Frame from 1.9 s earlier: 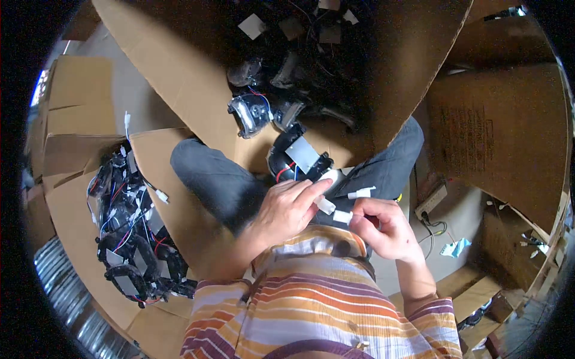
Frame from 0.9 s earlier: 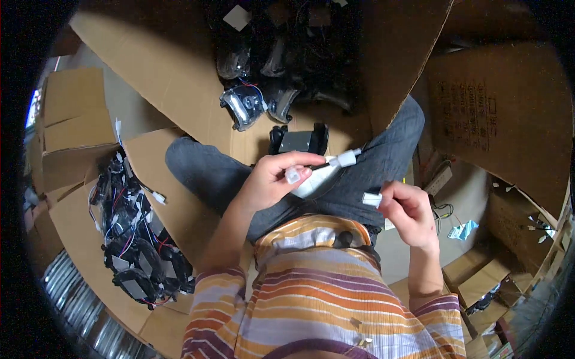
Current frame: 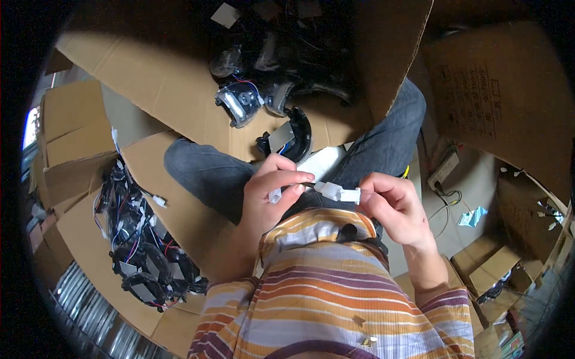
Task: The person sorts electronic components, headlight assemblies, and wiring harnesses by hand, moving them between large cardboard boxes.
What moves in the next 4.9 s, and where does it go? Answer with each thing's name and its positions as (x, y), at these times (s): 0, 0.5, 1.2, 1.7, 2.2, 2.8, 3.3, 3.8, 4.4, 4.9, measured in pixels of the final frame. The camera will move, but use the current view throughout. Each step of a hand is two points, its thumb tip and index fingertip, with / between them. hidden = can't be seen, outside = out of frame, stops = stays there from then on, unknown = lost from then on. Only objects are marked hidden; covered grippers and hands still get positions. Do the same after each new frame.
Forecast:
white test connector with wires: (350, 196) (348, 176) (358, 194) (367, 175) (366, 159) (359, 162) (358, 196) (359, 213) (341, 250) (372, 228)
black headlight assembly with wires: (287, 137) (267, 138) (105, 280) hidden hidden hidden hidden hidden hidden hidden
black headlight assembly with wires: (309, 8) (309, 8) (309, 8) (309, 8) (305, 25) (288, 39) (317, 87) (326, 142) (317, 177) (309, 170)
left hand: (302, 189)/(310, 178) (295, 184)/(305, 175) (91, 310)/(81, 302) (283, 24)/(283, 22) (298, 7)/(293, 5) (294, 7)/(301, 9) (327, 109)/(332, 107) (345, 192)/(351, 197) (328, 271)/(313, 268) (320, 218)/(321, 204)
right hand: (363, 198)/(360, 208) (356, 178)/(357, 185) (369, 194)/(368, 200) (377, 176)/(374, 183) (374, 161)/(371, 167) (369, 162)/(366, 171) (369, 195)/(366, 203) (373, 215)/(372, 216) (358, 250)/(360, 246) (387, 228)/(389, 230)

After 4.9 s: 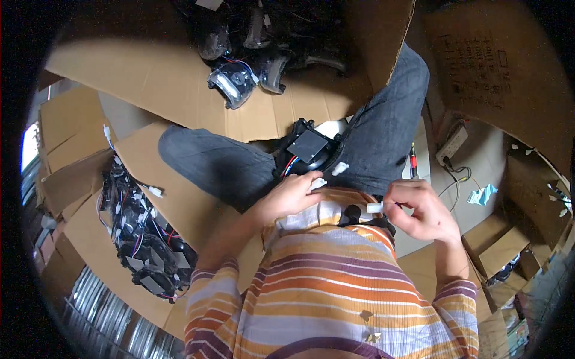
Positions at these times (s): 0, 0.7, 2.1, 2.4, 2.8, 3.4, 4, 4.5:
white test connector with wires: (375, 208) (373, 204) (361, 210) (366, 200) (363, 206) (364, 193) (354, 193) (387, 178)
black headlight assembly with wires: (307, 147) (307, 143) (306, 142) (306, 140) (306, 140) (304, 142) (306, 140) (232, 178)
left hand: (321, 198)/(322, 183) (320, 179)/(332, 174) (319, 196)/(328, 191) (322, 192)/(331, 182) (321, 187)/(323, 186) (326, 194)/(334, 190) (334, 197)/(335, 200) (149, 312)/(155, 294)
right hand: (392, 208)/(393, 210) (389, 205)/(390, 208) (378, 212)/(375, 215) (379, 204)/(379, 206) (380, 207)/(378, 208) (378, 194)/(379, 197) (368, 198)/(370, 200) (397, 180)/(399, 188)

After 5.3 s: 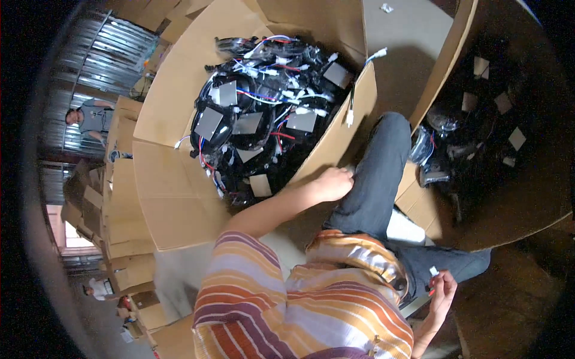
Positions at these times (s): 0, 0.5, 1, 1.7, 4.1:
white test connector with wires: (434, 271) (429, 270) (420, 258) (420, 267) (408, 275)
open cardboard box with flaps: (256, 121) (261, 114) (270, 110) (259, 96) (245, 81)
left hand: (345, 186)/(342, 184) (347, 163)/(360, 165) (353, 208)/(349, 204) (324, 234)/(330, 218) unknown
right hand: (438, 276)/(435, 281) (433, 273)/(429, 282) (423, 261)/(419, 268) (423, 271)/(419, 275) (410, 284)/(408, 283)

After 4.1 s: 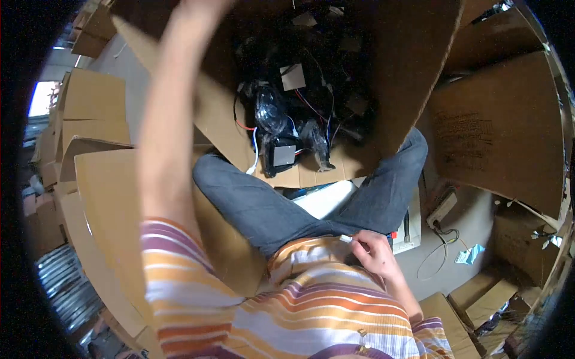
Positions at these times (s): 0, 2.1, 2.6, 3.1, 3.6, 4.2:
white test connector with wires: (346, 239) (347, 231) (345, 226) (343, 220) (366, 225) (366, 224)
black headlight assembly with wires: (282, 154) (324, 200) (313, 175) (326, 185) (317, 182) (310, 176)
right hand: (355, 243)/(354, 242) (358, 234)/(356, 233) (355, 228)/(353, 229) (352, 223)/(353, 224) (375, 228)/(376, 230) (376, 224)/(375, 222)

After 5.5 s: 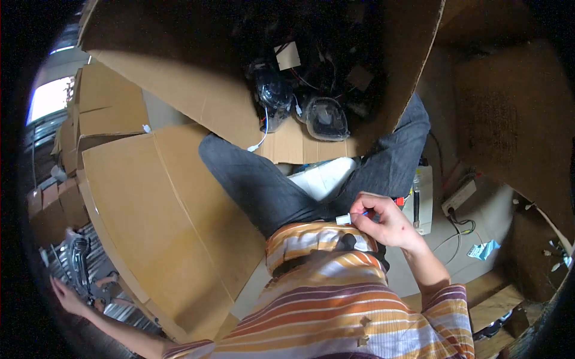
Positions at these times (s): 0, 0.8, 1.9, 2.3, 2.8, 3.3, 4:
white test connector with wires: (343, 220) (336, 226) (333, 219) (337, 206) (336, 190) (354, 204) (354, 216)
black headlight assembly with wires: (287, 56) (287, 56) (295, 157) (295, 155) (284, 151) (291, 149) (294, 156)
right hand: (353, 219)/(354, 218) (348, 230)/(346, 226) (345, 223)/(345, 220) (346, 211)/(346, 208) (343, 194)/(345, 199) (363, 205)/(364, 206) (366, 219)/(367, 218)

